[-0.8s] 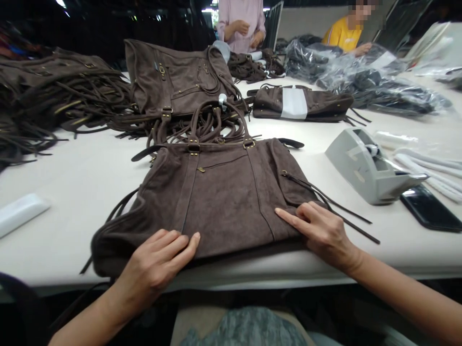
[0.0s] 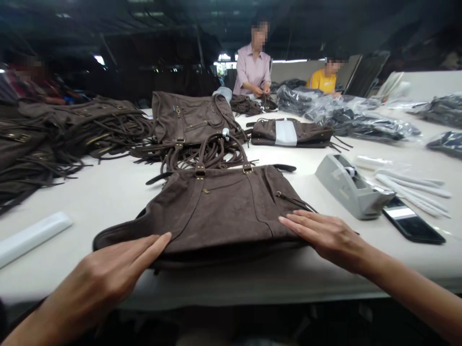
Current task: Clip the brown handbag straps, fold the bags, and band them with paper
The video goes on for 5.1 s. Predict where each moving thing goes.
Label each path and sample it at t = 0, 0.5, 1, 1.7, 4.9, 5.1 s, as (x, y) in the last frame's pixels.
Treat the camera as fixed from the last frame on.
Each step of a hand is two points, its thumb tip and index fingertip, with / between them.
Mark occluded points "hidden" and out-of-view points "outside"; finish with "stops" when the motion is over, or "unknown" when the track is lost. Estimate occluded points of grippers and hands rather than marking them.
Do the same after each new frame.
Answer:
brown suede handbag: (224, 213) (211, 65) (229, 204) (228, 201) (235, 210) (224, 209)
right hand: (314, 232)/(285, 223) outside (306, 217)/(280, 210) (244, 197)/(232, 170) (278, 204)/(279, 185) (287, 206)/(296, 190)

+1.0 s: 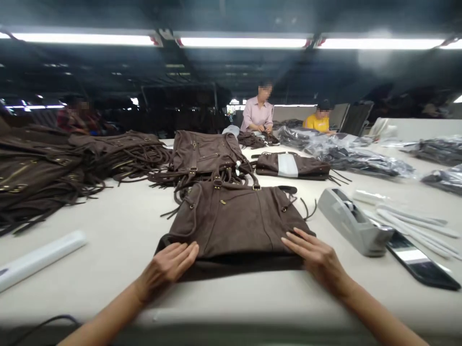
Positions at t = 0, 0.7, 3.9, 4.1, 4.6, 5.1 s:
brown suede handbag: (237, 229) (236, 226) (241, 236) (230, 234) (224, 233) (220, 235)
left hand: (184, 249)/(200, 243) (184, 261)/(200, 252) (256, 225)/(257, 219) (258, 233)/(260, 221) (261, 237)/(264, 222) (266, 241)/(274, 222)
right hand: (310, 246)/(284, 237) (251, 221)/(242, 198) (282, 232)/(283, 213) (291, 234)/(299, 218) (291, 222)/(299, 229) (297, 218)/(293, 223)

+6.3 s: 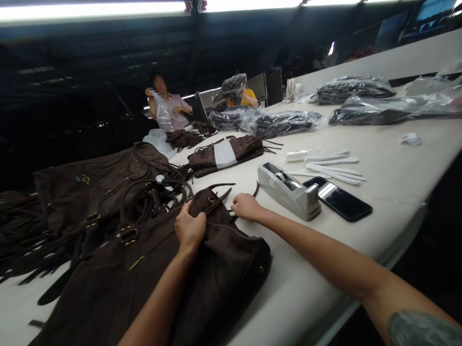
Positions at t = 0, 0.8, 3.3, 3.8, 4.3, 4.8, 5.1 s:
brown suede handbag: (162, 279) (165, 276) (189, 280) (176, 270) (175, 261) (170, 262) (173, 260)
left hand: (203, 213)/(194, 201) (205, 214)/(199, 200) (229, 211)/(226, 198) (226, 203)/(223, 197) stops
right hand: (232, 209)/(232, 211) (214, 200)/(211, 200) (242, 209)/(240, 206) (240, 220)/(228, 213) (236, 215)/(232, 215) (247, 202)/(243, 201) (263, 194)/(256, 196)

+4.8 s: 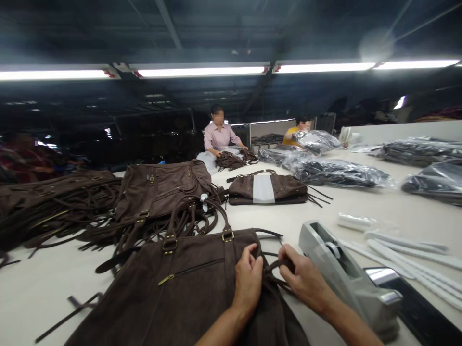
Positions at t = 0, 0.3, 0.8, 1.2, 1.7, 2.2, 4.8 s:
brown suede handbag: (191, 303) (196, 304) (204, 319) (210, 320) (206, 319) (208, 323) outside
left hand: (260, 256)/(258, 246) (261, 255)/(258, 245) (275, 265)/(260, 244) (277, 288)/(262, 250) (272, 273)/(260, 242) (277, 278)/(265, 245) (278, 275)/(283, 257)
right hand: (287, 266)/(282, 262) (310, 266)/(300, 265) (292, 306)/(284, 305) (295, 322)/(281, 309) (273, 341)/(276, 327) (280, 334)/(288, 339) unknown

